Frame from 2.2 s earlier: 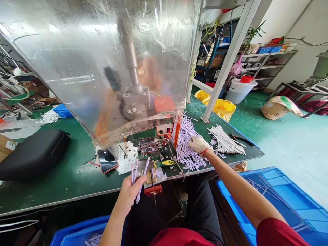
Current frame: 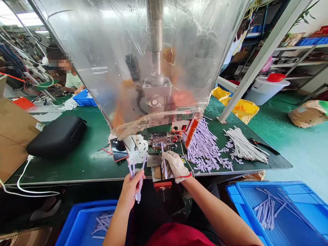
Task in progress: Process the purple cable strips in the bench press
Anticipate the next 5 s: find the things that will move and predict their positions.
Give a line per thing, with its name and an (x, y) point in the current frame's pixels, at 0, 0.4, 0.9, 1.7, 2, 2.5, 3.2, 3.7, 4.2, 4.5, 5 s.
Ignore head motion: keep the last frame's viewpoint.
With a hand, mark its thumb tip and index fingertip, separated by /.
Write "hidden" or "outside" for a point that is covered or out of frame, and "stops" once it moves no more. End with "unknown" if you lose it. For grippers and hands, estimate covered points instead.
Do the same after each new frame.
bunch of purple cable strips: (133, 174) (135, 174) (152, 179) (148, 165) (147, 160) (129, 173) (138, 172) (137, 173) (139, 171) (140, 170) (127, 180)
purple cable strip: (141, 178) (144, 177) (164, 186) hidden hidden hidden hidden hidden hidden hidden hidden
purple cable strip: (165, 161) (163, 163) (166, 163) (158, 164) (155, 164) (140, 175) (150, 173) hidden hidden hidden hidden
purple cable strip: hidden hidden hidden hidden (209, 161) (165, 162) (165, 161) (167, 161) (159, 166) (151, 170) (138, 176)
purple cable strip: hidden hidden hidden hidden hidden hidden hidden hidden hidden (198, 164) (165, 161)
left hand: (143, 169)/(143, 179) (147, 169)/(148, 176) (164, 186)/(159, 192) unknown
right hand: (162, 153)/(165, 159) (162, 151)/(165, 158) (171, 185)/(172, 190) (206, 143)/(206, 144) (203, 144)/(203, 149) (163, 152)/(167, 158) (167, 152)/(167, 156) (194, 150)/(191, 151) (203, 135)/(204, 139) (195, 151)/(196, 158) (163, 153)/(165, 158)

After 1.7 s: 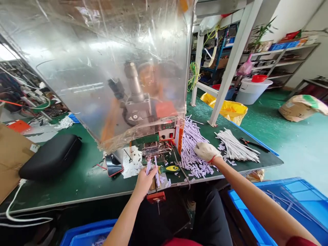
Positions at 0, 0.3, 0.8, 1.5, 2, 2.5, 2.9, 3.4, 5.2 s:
bunch of purple cable strips: (139, 177) (138, 172) (120, 187) (129, 185) (128, 186) (129, 184) (130, 183) (118, 194) (129, 195)
purple cable strip: (148, 174) (146, 174) (130, 188) (140, 185) hidden hidden hidden hidden hidden
purple cable strip: hidden (197, 165) (157, 171) (156, 171) (158, 171) (149, 176) (141, 182) (129, 189) hidden
purple cable strip: hidden hidden hidden hidden hidden hidden (186, 170) (156, 171) (160, 171)
right hand: (196, 148)/(197, 149) (189, 150)/(191, 155) (154, 162)/(159, 167) (156, 161)/(158, 165) (183, 156)/(181, 158) (193, 140)/(194, 144) (182, 158)/(184, 164) (154, 163)/(157, 168) (157, 172)/(159, 178)

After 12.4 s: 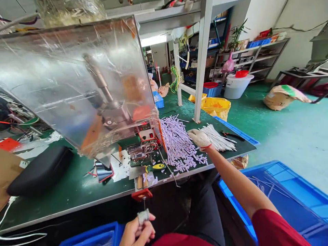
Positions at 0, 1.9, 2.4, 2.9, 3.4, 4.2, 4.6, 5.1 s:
purple cable strip: hidden hidden hidden hidden hidden (151, 173) (143, 171) (143, 169)
right hand: (189, 134)/(187, 136) (178, 140)/(176, 136) (161, 137)/(164, 130) (177, 132)/(177, 131) (180, 132)/(182, 136) (148, 164)/(153, 170) (140, 164)/(145, 169) (139, 163)/(143, 167)

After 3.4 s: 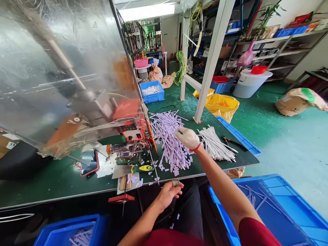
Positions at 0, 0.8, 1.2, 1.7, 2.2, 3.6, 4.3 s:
pile of purple cable strips: (171, 139) (169, 147) stops
purple cable strip: hidden (132, 179) (127, 171) (127, 169) (126, 173) (106, 181) (97, 196)
left hand: (182, 188)/(183, 188) (108, 212)/(114, 210) (108, 205)/(116, 202) (107, 203)/(115, 200) (107, 186)/(115, 183) (108, 172)/(109, 179) (99, 186)/(103, 190)
right hand: (175, 133)/(177, 136) (129, 167)/(135, 174) (124, 163)/(129, 169) (123, 162)/(127, 167) (123, 162)/(127, 168) (126, 164)/(131, 172) (126, 159)/(130, 164)

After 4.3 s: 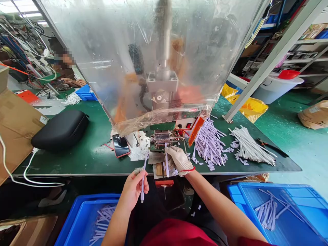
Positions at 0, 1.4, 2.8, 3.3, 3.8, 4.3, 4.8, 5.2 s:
purple cable strip: (143, 179) (154, 156) (145, 167) (137, 166) (160, 156) (139, 164) (129, 170) (126, 171)
purple cable strip: (167, 160) (163, 159) (156, 173) (142, 167) (162, 156) (141, 164) (131, 170) (130, 171)
purple cable strip: hidden hidden (166, 159) (169, 159) (168, 160) (150, 167) (140, 173) (138, 177)
left hand: (145, 169)/(146, 175) (166, 154)/(164, 161) (158, 174)/(155, 181) (150, 164)/(149, 167) (171, 154)/(168, 159) (153, 161)/(151, 171) (141, 167)/(141, 176) (140, 169)/(139, 180)
right hand: (165, 148)/(168, 154) (206, 146)/(207, 147) (167, 156)/(170, 162) (207, 137)/(203, 138) (202, 121)/(202, 124) (204, 123)/(203, 125) (169, 153)/(171, 159) (165, 149)/(168, 154)

